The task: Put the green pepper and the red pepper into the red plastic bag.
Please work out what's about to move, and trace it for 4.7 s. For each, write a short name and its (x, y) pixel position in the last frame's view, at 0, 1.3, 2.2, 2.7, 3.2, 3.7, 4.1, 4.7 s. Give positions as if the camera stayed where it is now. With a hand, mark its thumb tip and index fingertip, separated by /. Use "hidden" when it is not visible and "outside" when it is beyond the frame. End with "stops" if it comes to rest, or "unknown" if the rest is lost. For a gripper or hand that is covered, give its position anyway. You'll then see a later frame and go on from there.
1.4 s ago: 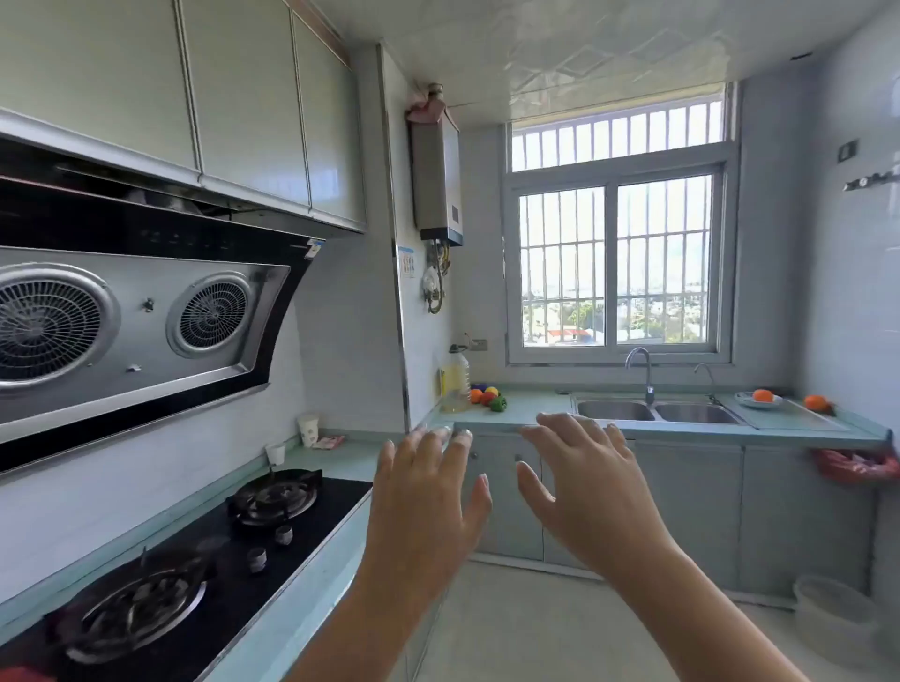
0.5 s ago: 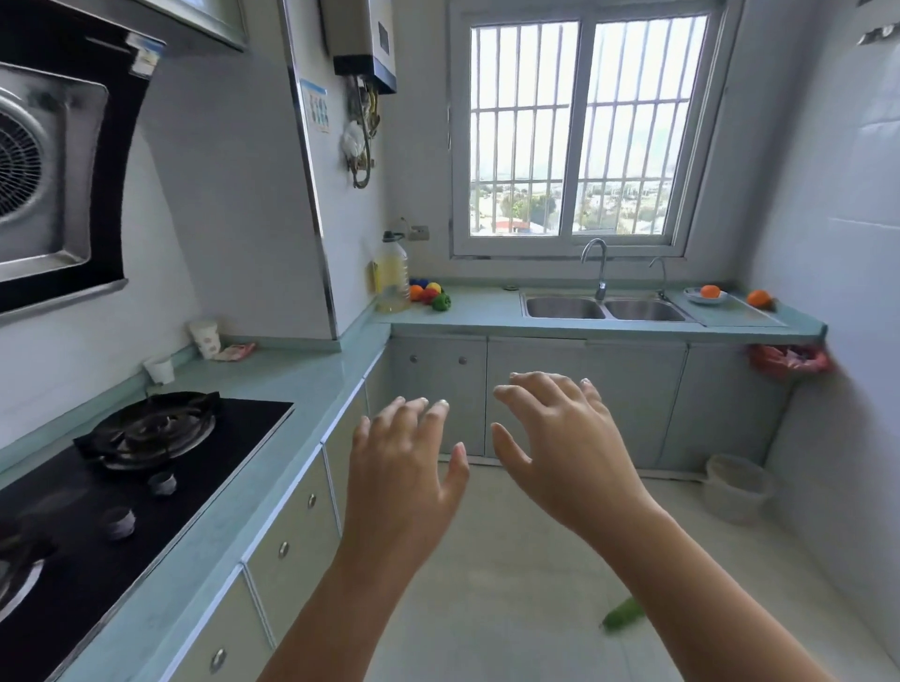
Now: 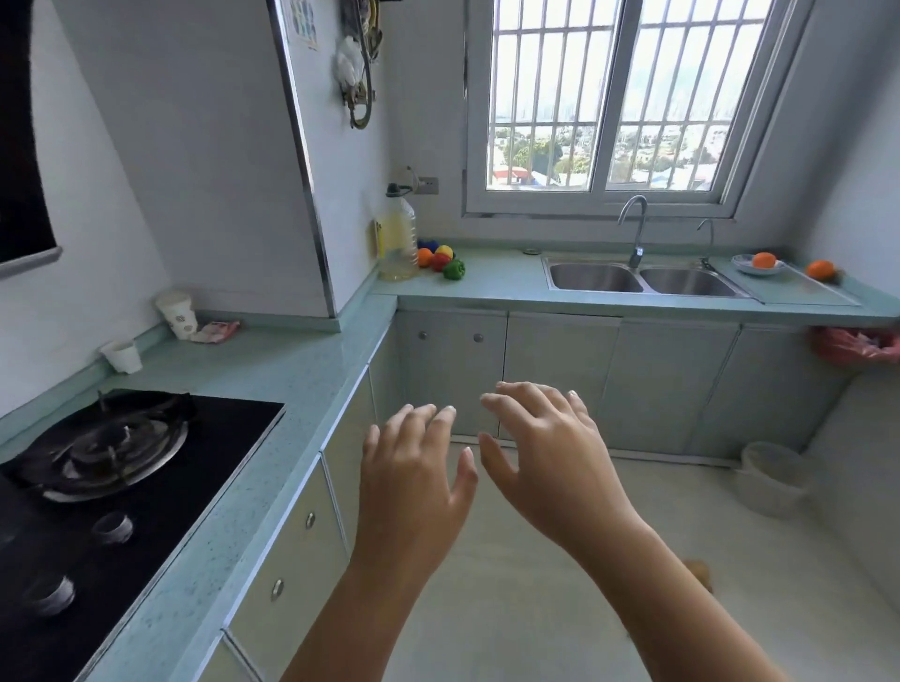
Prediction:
left hand: (464, 448)/(449, 417) (443, 249)/(438, 248) (464, 240)/(458, 241) (460, 251)/(451, 255) (461, 261)/(454, 262) (458, 263)/(452, 258) (456, 266)/(449, 260) (451, 257)/(440, 252)
right hand: (486, 434)/(486, 411) (456, 238)/(458, 239) (480, 237)/(481, 231) (467, 254)/(467, 248) (453, 255)/(451, 250) (441, 258)/(439, 252) stops

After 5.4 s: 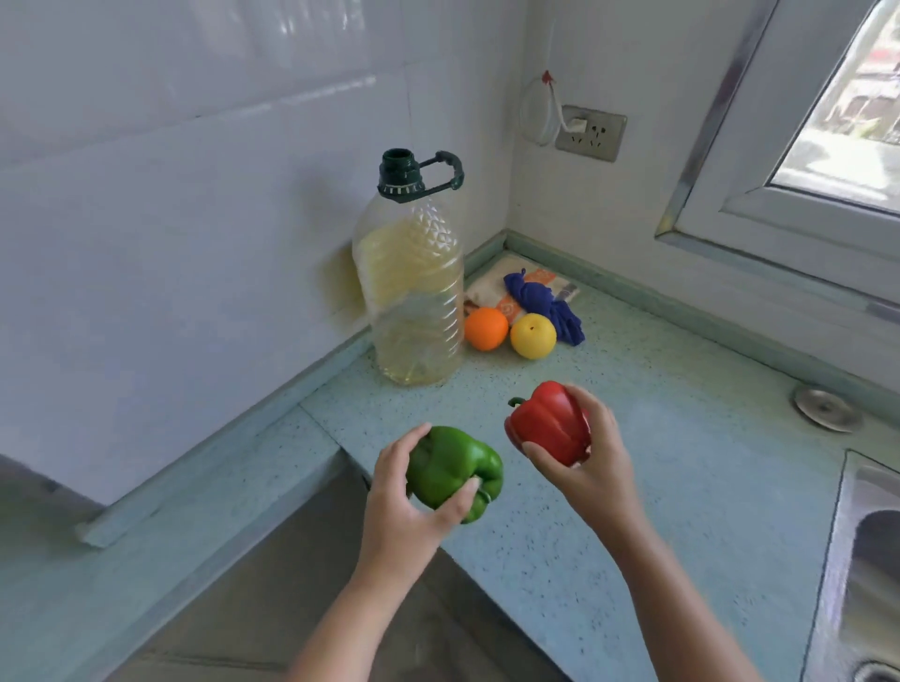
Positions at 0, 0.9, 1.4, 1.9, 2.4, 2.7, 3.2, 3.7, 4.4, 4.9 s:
green bell pepper: (454, 471) outside hidden hidden hidden hidden hidden hidden hidden hidden
red bell pepper: (548, 423) (282, 599) hidden hidden hidden hidden hidden hidden hidden hidden
left hand: (478, 487)/(438, 424) outside unknown
right hand: (523, 446)/(560, 384) (234, 677)/(267, 548) unknown

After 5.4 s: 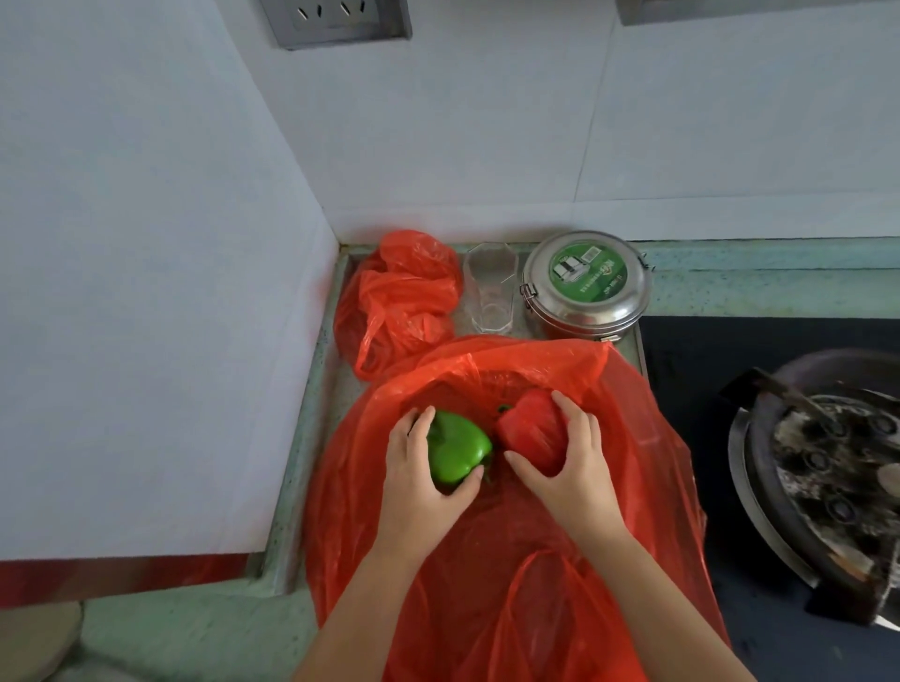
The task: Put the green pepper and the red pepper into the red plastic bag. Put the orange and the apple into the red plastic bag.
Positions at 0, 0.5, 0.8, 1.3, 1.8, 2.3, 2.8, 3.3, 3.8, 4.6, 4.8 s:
left hand: (480, 466)/(432, 405) (477, 480)/(427, 408) (466, 503)/(422, 433) outside/(435, 597) outside unknown
right hand: (504, 456)/(550, 388) (507, 465)/(561, 392) (529, 485)/(565, 418) outside/(553, 595) outside unknown

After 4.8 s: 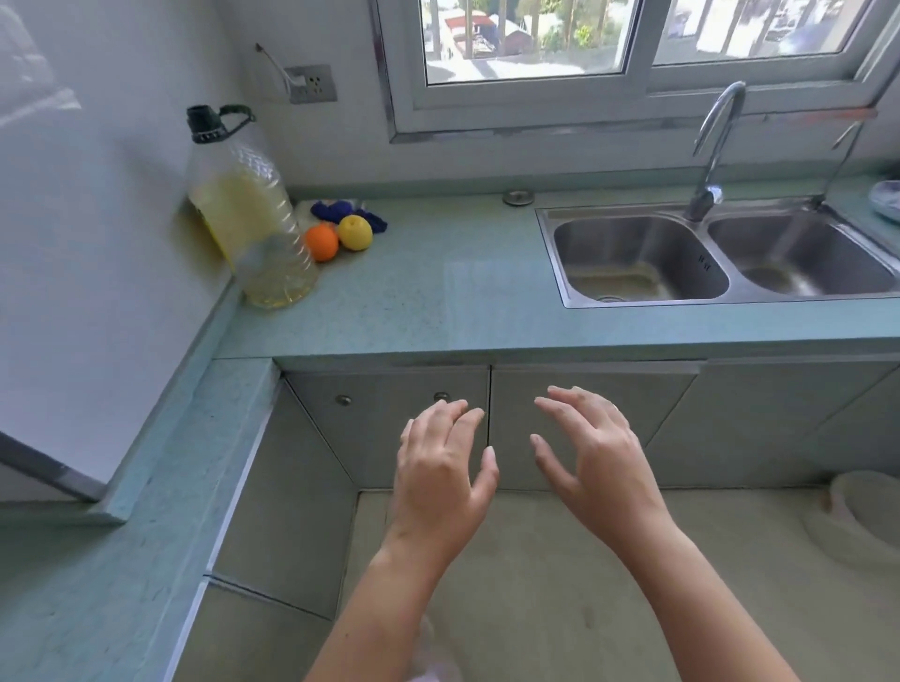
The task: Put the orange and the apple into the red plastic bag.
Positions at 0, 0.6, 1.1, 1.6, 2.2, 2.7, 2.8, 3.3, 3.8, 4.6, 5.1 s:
orange: (321, 242) (321, 242) (321, 242) (321, 242) (326, 237) (328, 241) (329, 242) (335, 241) (349, 217) (282, 230) (263, 279)
yellow apple: (354, 232) (354, 232) (354, 232) (354, 232) (353, 230) (355, 231) (359, 232) (377, 229) (386, 214) (336, 216) (311, 235)
left hand: (487, 448)/(477, 415) (381, 289)/(379, 280) (359, 252)/(354, 249) (345, 228)/(338, 226) (342, 245)/(331, 231) (340, 252)/(330, 234) (342, 255)/(330, 235) (351, 253)/(335, 232) (368, 231)/(350, 202) (307, 232)/(270, 212) (283, 267)/(228, 261)
right hand: (539, 435)/(541, 404) (410, 276)/(420, 269) (383, 245)/(388, 237) (367, 226)/(366, 211) (347, 232)/(350, 212) (349, 236)/(350, 213) (353, 238)/(354, 214) (370, 235)/(374, 211) (376, 226)/(382, 193) (328, 239)/(331, 187) (312, 255)/(302, 203)

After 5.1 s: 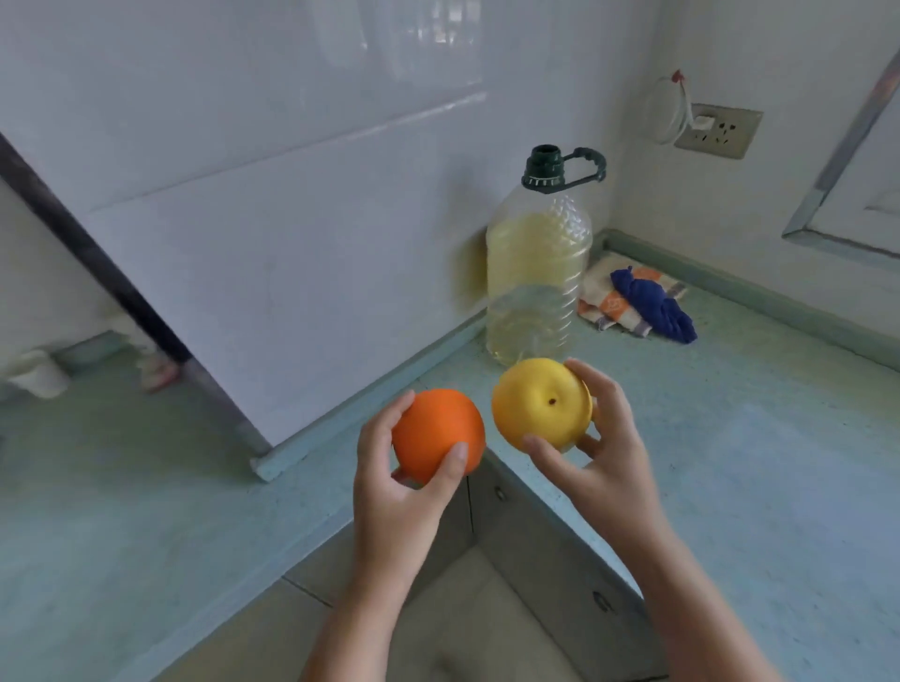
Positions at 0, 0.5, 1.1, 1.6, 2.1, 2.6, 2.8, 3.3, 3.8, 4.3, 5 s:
orange: (439, 436) outside hidden hidden hidden hidden hidden hidden hidden hidden outside
yellow apple: (541, 405) (291, 581) hidden hidden hidden hidden hidden hidden hidden outside outside
left hand: (466, 446)/(419, 390) outside/(89, 664) unknown
right hand: (519, 442)/(557, 363) (280, 668)/(293, 520) unknown

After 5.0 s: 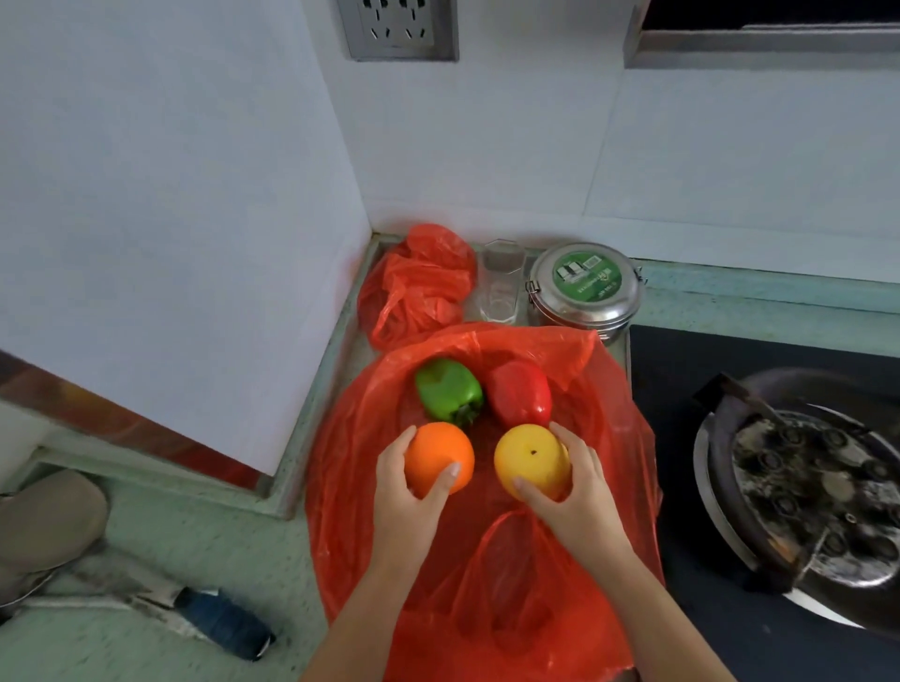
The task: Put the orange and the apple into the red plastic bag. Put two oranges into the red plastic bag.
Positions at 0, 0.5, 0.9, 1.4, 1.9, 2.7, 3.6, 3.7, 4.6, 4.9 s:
left hand: (458, 466)/(418, 425) (468, 465)/(427, 414) (457, 464)/(413, 412) (452, 500)/(427, 445) (477, 605)/(479, 528) outside unknown
right hand: (512, 482)/(545, 419) (505, 477)/(543, 412) (515, 485)/(555, 418) (537, 518)/(560, 458) (554, 636)/(583, 566) outside unknown

